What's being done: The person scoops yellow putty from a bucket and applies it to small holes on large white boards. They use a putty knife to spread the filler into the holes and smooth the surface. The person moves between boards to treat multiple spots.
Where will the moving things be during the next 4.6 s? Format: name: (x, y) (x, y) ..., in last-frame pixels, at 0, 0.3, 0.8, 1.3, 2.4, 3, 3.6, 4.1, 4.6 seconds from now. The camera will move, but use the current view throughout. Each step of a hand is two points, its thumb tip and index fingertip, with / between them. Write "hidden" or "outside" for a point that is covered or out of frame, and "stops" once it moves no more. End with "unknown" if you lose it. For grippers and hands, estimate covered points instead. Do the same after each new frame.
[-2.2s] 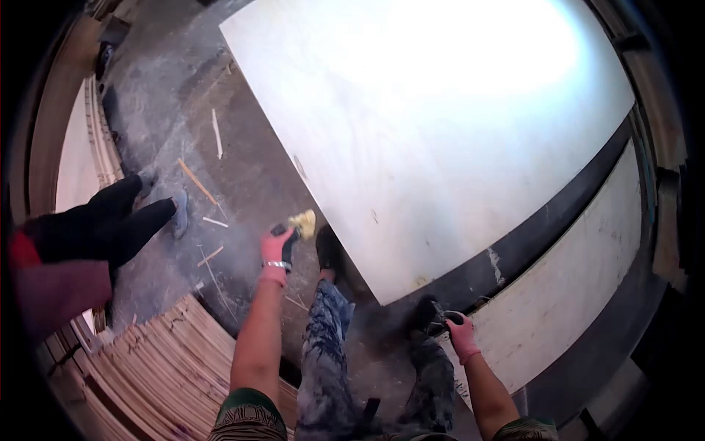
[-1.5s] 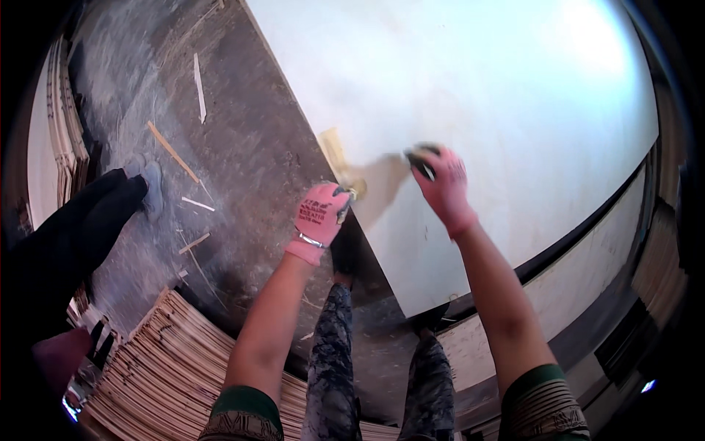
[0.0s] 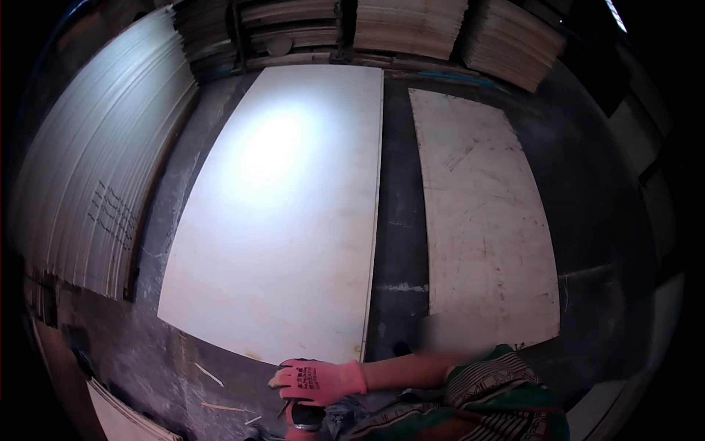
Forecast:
scraper loaded with yellow putty: hidden (330, 388) (231, 402) (243, 416) (182, 395) (165, 377) (163, 365) (164, 370) (157, 379)
narrow metal putty knife: hidden (304, 308) (382, 342) (272, 335) (155, 370) (256, 354) (344, 366) (314, 371) (322, 381)
left hand: (310, 389)/(311, 373) (321, 399)/(325, 383) (224, 410)/(223, 397) (234, 424)/(231, 408) (178, 402)/(183, 389) (161, 383)/(166, 369) (156, 371)/(161, 356) (153, 373)/(164, 360) (162, 391)/(163, 375)
right hand: (300, 402)/(287, 394) (330, 322)/(312, 316) (382, 356)/(379, 353) (284, 348)/(273, 340) (168, 378)/(159, 368) (262, 362)/(259, 359) (344, 376)/(341, 375) (320, 379)/(317, 376) (329, 388)/(327, 388)

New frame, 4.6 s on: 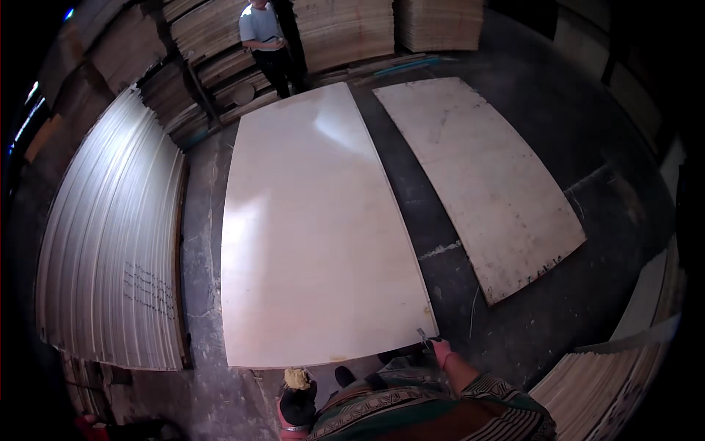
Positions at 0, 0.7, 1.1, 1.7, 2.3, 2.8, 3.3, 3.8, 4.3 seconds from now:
scraper loaded with yellow putty: (296, 379) (273, 404) (249, 402) (249, 397) (254, 409) (249, 407) (256, 408) (286, 399) (293, 392)
narrow metal putty knife: (424, 337) (419, 336) (333, 359) (294, 349) hidden hidden hidden (310, 381) (354, 375)
large white plywood sheet: (312, 215) (312, 215) (312, 215) (312, 215) (236, 299) (243, 293) (278, 278) (329, 273) (365, 296)
left hand: (305, 389)/(300, 372) (269, 412)/(270, 400) (245, 409)/(246, 398) (247, 406)/(248, 398) (250, 412)/(254, 409) (246, 408)/(251, 405) (254, 408)/(258, 405) (277, 402)/(282, 399) (289, 391)/(293, 390)
right hand: (433, 340)/(431, 342) (417, 341)/(418, 341) (339, 365)/(339, 366) (297, 350)/(301, 350) (237, 356)/(237, 353) (239, 358)/(240, 356) (276, 377)/(280, 376) (319, 380)/(320, 380) (350, 378)/(348, 376)

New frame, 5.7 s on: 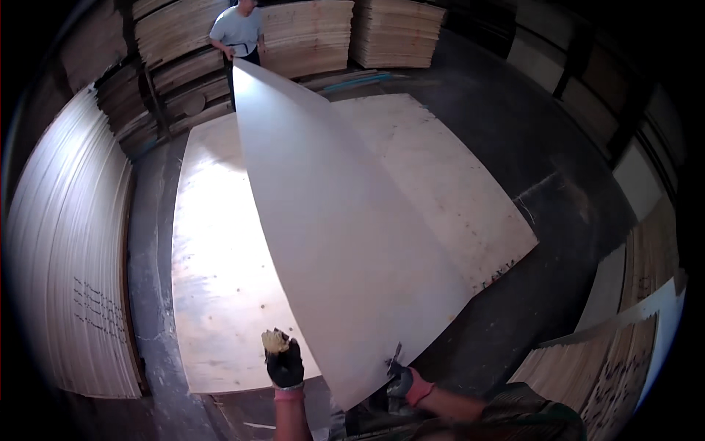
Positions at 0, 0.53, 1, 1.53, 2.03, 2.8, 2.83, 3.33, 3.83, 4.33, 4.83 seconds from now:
scraper loaded with yellow putty: (274, 342) (404, 247) (602, 126) (545, 220) (536, 255) (540, 242) (540, 242) (516, 238) (489, 214) (504, 215) (469, 189)
narrow metal putty knife: (395, 356) (544, 282) (547, 254) (559, 220) (552, 223) (559, 264) (557, 261) (563, 244) (544, 255) (543, 241) (541, 224)
large white plywood sheet: (336, 226) (419, 197) (527, 164) (525, 156) (506, 179) (486, 181) stops
left hand: (272, 353)/(266, 336) (419, 261)/(406, 242) (598, 137)/(598, 127) (549, 226)/(546, 218) (541, 260)/(537, 256) (544, 242)/(538, 243) (544, 242)/(538, 243) (520, 241)/(513, 238) (496, 219)/(489, 215) (508, 220)/(507, 213) (466, 193)/(469, 191)
right hand: (392, 366)/(385, 365) (551, 294)/(541, 297) (554, 262)/(552, 254) (562, 226)/(560, 222) (551, 226)/(548, 226) (561, 263)/(559, 263) (560, 263)/(558, 263) (565, 246)/(563, 248) (549, 262)/(545, 262) (543, 315)/(537, 317) (552, 235)/(543, 234)

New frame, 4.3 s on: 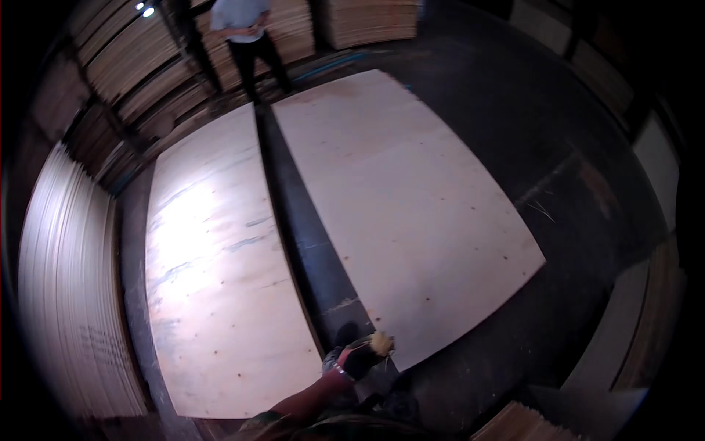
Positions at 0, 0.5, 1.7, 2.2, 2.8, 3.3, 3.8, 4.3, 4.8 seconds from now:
scraper loaded with yellow putty: (380, 344) (338, 296) (368, 323) (371, 308) (371, 309) (372, 307) (366, 317) (376, 305) (367, 327)
narrow metal putty knife: (471, 353) (458, 349) (410, 403) (366, 366) (368, 356) (370, 351) (372, 348) (372, 348) (378, 349)
left hand: (383, 354)/(391, 338) (331, 304)/(339, 300) (363, 329)/(371, 325) (368, 305)/(369, 301) (364, 313)/(370, 312) (368, 308)/(371, 304) (360, 316)/(364, 317) (371, 306)/(376, 303) (361, 326)/(364, 322)
right hand: (466, 416)/(461, 413) (464, 374)/(455, 364) (411, 413)/(407, 409) (369, 373)/(367, 371) (372, 363)/(372, 361) (374, 359)/(373, 357) (377, 356)/(377, 353) (376, 356)/(376, 354) (382, 353)/(381, 352)

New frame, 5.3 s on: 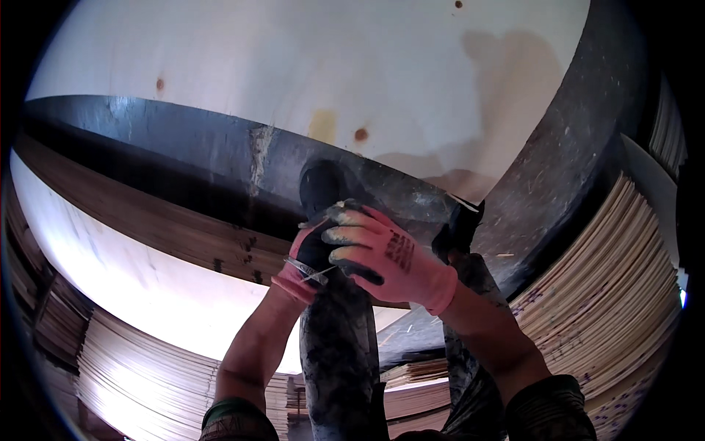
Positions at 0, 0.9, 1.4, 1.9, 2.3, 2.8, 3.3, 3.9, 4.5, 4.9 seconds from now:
scraper loaded with yellow putty: (339, 202) (325, 197) (330, 225) (463, 346) (356, 232) (330, 131) (320, 186) (324, 234) (365, 293) outside
narrow metal putty knife: (403, 203) (368, 126) (357, 169) (411, 178) (469, 190) (415, 181) (351, 103) (338, 133) (408, 268) outside
left hand: (333, 213)/(348, 207) (314, 203)/(318, 188) (323, 230)/(321, 217) (460, 359)/(463, 339) (332, 240)/(322, 222) (313, 137)/(326, 125) (305, 193)/(312, 180) (309, 241)/(303, 226) (349, 303)/(357, 284) outside/(427, 438)
right hand: (360, 269)/(342, 255) (386, 143)/(384, 125) (380, 174)/(364, 166) (520, 314)/(511, 287) (461, 238)/(460, 215) (428, 206)/(431, 192) (372, 123)/(368, 107) (354, 148)/(343, 138) (430, 301)/(433, 266) unknown

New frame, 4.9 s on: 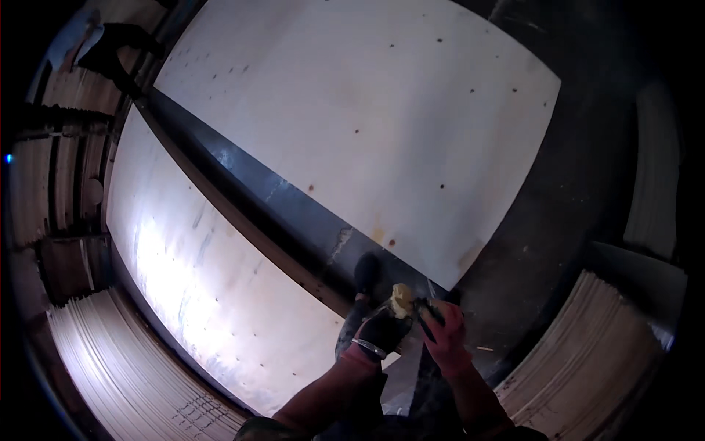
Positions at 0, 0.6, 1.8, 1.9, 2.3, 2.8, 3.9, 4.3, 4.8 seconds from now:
scraper loaded with yellow putty: (401, 299) (318, 211) (345, 265) (346, 268) (392, 349) (566, 301) (612, 71) (560, 81) (489, 99)
narrow metal putty knife: (420, 305) hidden (361, 238) (365, 247) (454, 239) (638, 207) hidden (548, 11) (516, 32)
left hand: (394, 308)/(397, 292) (308, 213)/(305, 211) (340, 270)/(340, 266) (342, 272)/(342, 267) (383, 347)/(383, 323) (558, 296)/(565, 284) (615, 72)/(605, 65) (564, 84)/(555, 85) (491, 102)/(489, 108)
right hand: (427, 322)/(425, 307) (432, 326)/(436, 320) (365, 243)/(366, 239) (369, 252)/(371, 246) (365, 330)/(351, 313) (639, 251)/(633, 227) unknown

